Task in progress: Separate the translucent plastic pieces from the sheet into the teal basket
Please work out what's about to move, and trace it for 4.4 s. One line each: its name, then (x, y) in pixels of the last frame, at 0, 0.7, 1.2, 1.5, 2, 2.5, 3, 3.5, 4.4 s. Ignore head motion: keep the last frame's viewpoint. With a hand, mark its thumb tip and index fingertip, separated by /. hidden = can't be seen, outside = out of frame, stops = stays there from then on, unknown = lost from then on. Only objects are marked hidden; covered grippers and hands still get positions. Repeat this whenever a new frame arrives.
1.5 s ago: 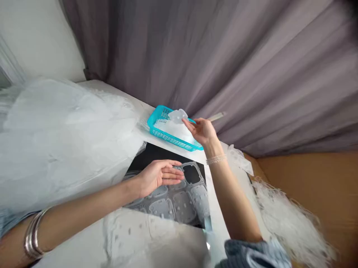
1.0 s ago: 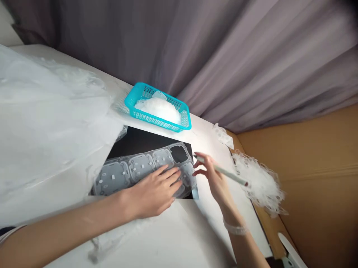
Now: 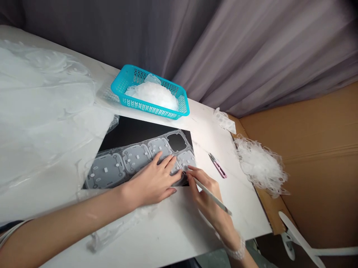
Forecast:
white-handled craft knife: (210, 194) (193, 194) (237, 170) (243, 185) (220, 179) (210, 177) (238, 186) (252, 191) (178, 151)
translucent molded plastic sheet: (136, 162) (136, 162) (136, 162) (136, 162) (136, 162) (136, 162) (153, 173) (184, 186) (164, 175)
translucent plastic piece: (186, 160) (186, 160) (186, 160) (186, 160) (187, 160) (187, 163) (196, 160) (207, 135) (148, 140)
left hand: (177, 188)/(182, 169) (179, 188)/(179, 168) (177, 188)/(182, 168) (177, 188)/(183, 166) (177, 188)/(183, 166) (174, 185)/(181, 171) (188, 150)/(193, 153) (234, 134)/(208, 135) (145, 169)/(149, 155)
right hand: (190, 175)/(184, 173) (184, 176)/(177, 165) (222, 160)/(216, 160) (229, 171)/(220, 161) (208, 161)/(200, 166) (200, 165)/(209, 167) (214, 163)/(231, 168) (217, 167)/(227, 172) (158, 144)/(153, 138)

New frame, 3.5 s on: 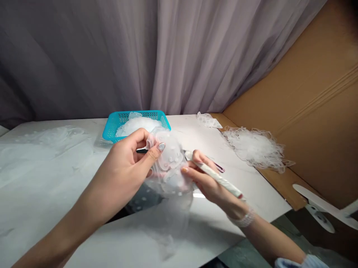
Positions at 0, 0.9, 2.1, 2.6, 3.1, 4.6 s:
white-handled craft knife: (215, 176) (166, 166) (168, 186) (164, 185) (195, 130) (159, 163)
translucent molded plastic sheet: (167, 192) (163, 191) (169, 195) (170, 191) (172, 186) (166, 192)
translucent plastic piece: (167, 149) (142, 166) (143, 167) (142, 166) (174, 139) (147, 178)
left hand: (169, 146)/(158, 151) (147, 192)/(148, 178) (144, 194)/(147, 179) (148, 194)/(146, 180) (147, 197)/(149, 178) (153, 179)/(153, 187)
right hand: (183, 168)/(199, 168) (148, 166)/(145, 163) (152, 182)/(143, 182) (148, 180)/(139, 182) (180, 132)/(180, 132) (151, 173)/(158, 178)

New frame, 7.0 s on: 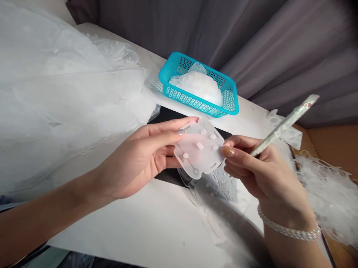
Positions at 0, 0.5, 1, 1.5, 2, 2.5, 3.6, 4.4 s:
white-handled craft knife: (282, 128) (282, 209) (341, 143) (327, 131) (300, 135) (242, 78) (294, 154) (224, 151)
translucent molded plastic sheet: (215, 186) (215, 186) (215, 186) (215, 186) (215, 186) (215, 186) (205, 167) (197, 170)
translucent plastic piece: (200, 148) (195, 149) (211, 156) (211, 155) (211, 141) hidden hidden hidden
left hand: (186, 128)/(204, 119) (181, 127)/(201, 120) (193, 150)/(194, 155) (191, 148)/(191, 161) (189, 138)/(190, 146) (175, 131)/(180, 127) (187, 122)/(187, 120) (188, 156)/(191, 145)
right hand: (221, 148)/(221, 155) (212, 181)/(213, 156) (231, 145)/(230, 149) (229, 141)/(231, 149) (231, 137)/(231, 141) (238, 80)/(234, 84) (270, 152)/(252, 160) (200, 143)/(193, 143)

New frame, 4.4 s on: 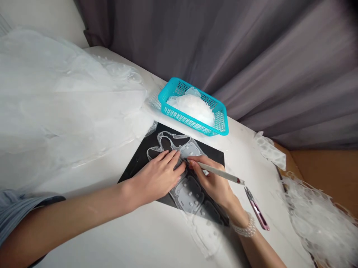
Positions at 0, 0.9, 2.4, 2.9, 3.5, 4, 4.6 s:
white-handled craft knife: (215, 171) (210, 188) (258, 166) (262, 167) (304, 192) (298, 180) (298, 179)
translucent plastic piece: (190, 151) (190, 150) (206, 161) (205, 162) (202, 161) stops
left hand: (181, 174)/(184, 162) (181, 175)/(183, 161) (187, 156)/(195, 154) (186, 155)/(192, 153) (182, 151)/(190, 145) (185, 156)/(189, 140) (185, 156)/(190, 141)
right hand: (193, 162)/(187, 161) (190, 167)/(182, 159) (237, 155)/(230, 149) (239, 156)/(227, 150) (237, 177)/(223, 177) (248, 177)/(229, 177) (247, 174)/(228, 176)

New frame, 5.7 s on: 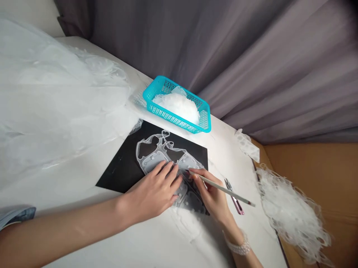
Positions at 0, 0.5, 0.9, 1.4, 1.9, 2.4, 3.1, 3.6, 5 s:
white-handled craft knife: (221, 188) (212, 193) (203, 211) (201, 211) (293, 198) (231, 169) (238, 172) (237, 171) (252, 169)
translucent molded plastic sheet: (176, 179) (173, 178) (172, 179) (172, 176) (176, 180) (178, 194) stops
translucent plastic piece: (190, 164) (190, 164) (190, 164) (190, 164) (253, 174) (187, 169) (190, 170) stops
left hand: (178, 194)/(182, 174) (176, 195)/(181, 175) (177, 196)/(181, 176) (176, 196)/(180, 174) (176, 196)/(182, 175) (179, 168)/(188, 171) (177, 167)/(186, 170) (177, 167)/(180, 176) (172, 164)/(177, 141)
right hand: (194, 174)/(189, 170) (189, 179)/(185, 179) (187, 187)/(179, 180) (187, 180)/(177, 170) (269, 172)/(269, 172) (220, 161)/(217, 155) (224, 162)/(218, 159) (221, 161)/(215, 157) (235, 172)/(235, 189)

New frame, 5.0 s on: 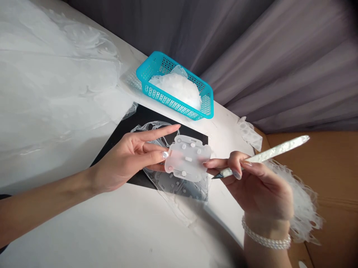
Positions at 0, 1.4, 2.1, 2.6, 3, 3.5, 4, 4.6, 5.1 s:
white-handled craft knife: (263, 156) (245, 91) (242, 206) (229, 199) (224, 203) (209, 221) (203, 221) (292, 187) (327, 241)
translucent molded plastic sheet: (178, 183) (178, 183) (171, 159) (166, 159) (163, 154) (159, 155) (158, 154) (169, 155) (169, 150)
translucent plastic piece: hidden (210, 170) (210, 170) (210, 170) (210, 170) (210, 170) (208, 166) (245, 165) (185, 198)
left hand: (169, 151)/(176, 125) (159, 159)/(178, 150) (189, 199)/(198, 181) (165, 180)/(184, 166) (175, 195)/(186, 175) (179, 201)/(186, 178) (184, 201)/(183, 175) (187, 200)/(189, 175) (204, 170)/(209, 176)
right hand: (241, 160)/(241, 179) (227, 87)/(219, 92) (215, 190)/(207, 182) (202, 185)/(196, 177) (197, 183)/(191, 176) (195, 192)/(187, 182) (189, 185)/(182, 171) (266, 169)/(267, 165) (258, 193)/(236, 186)

